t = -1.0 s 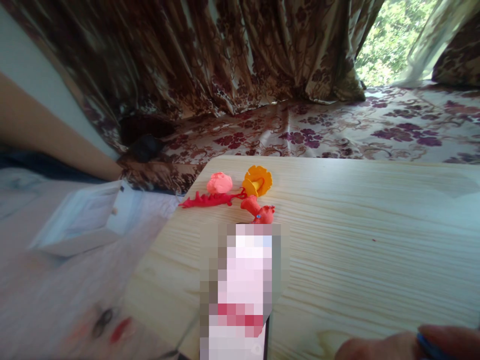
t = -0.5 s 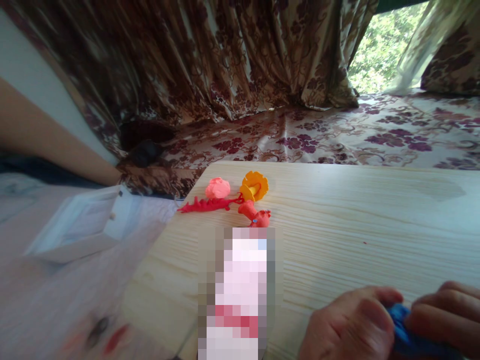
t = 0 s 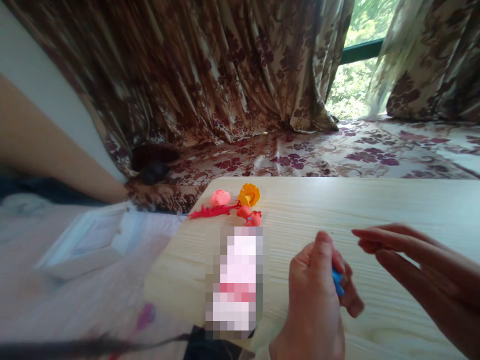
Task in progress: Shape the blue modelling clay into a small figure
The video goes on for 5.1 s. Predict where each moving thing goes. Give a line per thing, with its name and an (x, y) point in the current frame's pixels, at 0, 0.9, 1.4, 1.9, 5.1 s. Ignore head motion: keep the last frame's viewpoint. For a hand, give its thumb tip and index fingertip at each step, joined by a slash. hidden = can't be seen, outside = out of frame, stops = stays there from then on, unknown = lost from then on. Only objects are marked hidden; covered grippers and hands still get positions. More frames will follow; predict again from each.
blue modelling clay: (337, 282) (324, 312) (314, 333) hidden outside
left hand: (320, 228)/(339, 265) (319, 250)/(356, 255) unknown
right hand: (392, 273)/(367, 244) (324, 296)/(307, 241) (313, 331)/(299, 258) (341, 294)/(321, 234) outside/(298, 359)

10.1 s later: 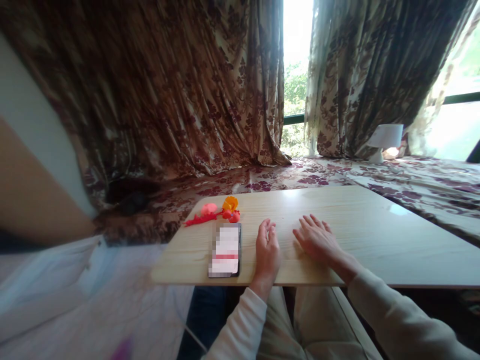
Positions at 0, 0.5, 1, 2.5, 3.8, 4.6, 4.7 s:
right hand: (299, 233)/(300, 223) (299, 235)/(299, 225) (301, 235)/(301, 226) (295, 245)/(291, 232) (306, 243)/(303, 231) (302, 252)/(295, 236) (298, 238)/(297, 226)

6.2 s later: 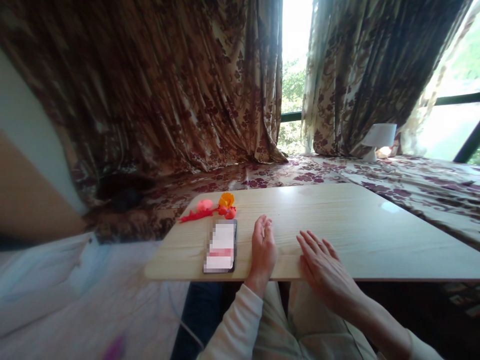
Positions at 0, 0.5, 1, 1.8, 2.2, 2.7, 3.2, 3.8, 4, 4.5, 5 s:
right hand: (306, 253)/(298, 237) (305, 246)/(300, 232) (304, 244)/(299, 231) (294, 252)/(285, 238) (307, 248)/(298, 235) (300, 235)/(298, 228) (296, 234)/(294, 228) (300, 236)/(296, 230) (307, 254)/(299, 238) (306, 246)/(301, 233) (299, 235)/(297, 227)

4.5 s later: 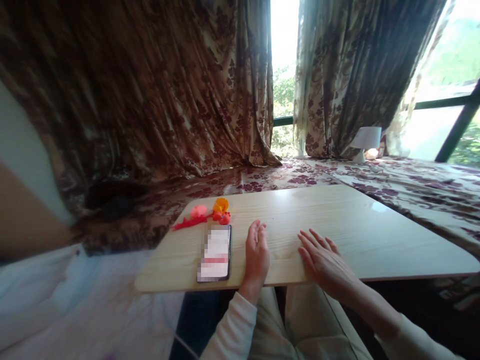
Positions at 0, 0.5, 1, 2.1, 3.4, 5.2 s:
right hand: (299, 248)/(294, 235) (292, 238)/(290, 229) (280, 239)/(279, 227) (279, 252)/(272, 237) (285, 237)/(284, 226) unknown

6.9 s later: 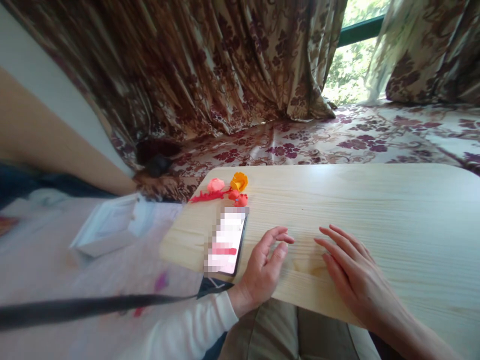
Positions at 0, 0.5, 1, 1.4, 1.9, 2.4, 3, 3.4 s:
left hand: (285, 241)/(290, 229) (281, 253)/(292, 239) (282, 252)/(292, 239) (286, 257)/(296, 245) (282, 257)/(293, 226) (314, 261)/(317, 241) (297, 243)/(300, 229) (296, 247)/(299, 234)
right hand: (328, 258)/(314, 241) (328, 256)/(319, 239) (326, 258)/(316, 239) (325, 255)/(317, 237) (326, 250)/(318, 235) (337, 258)/(330, 251) stops

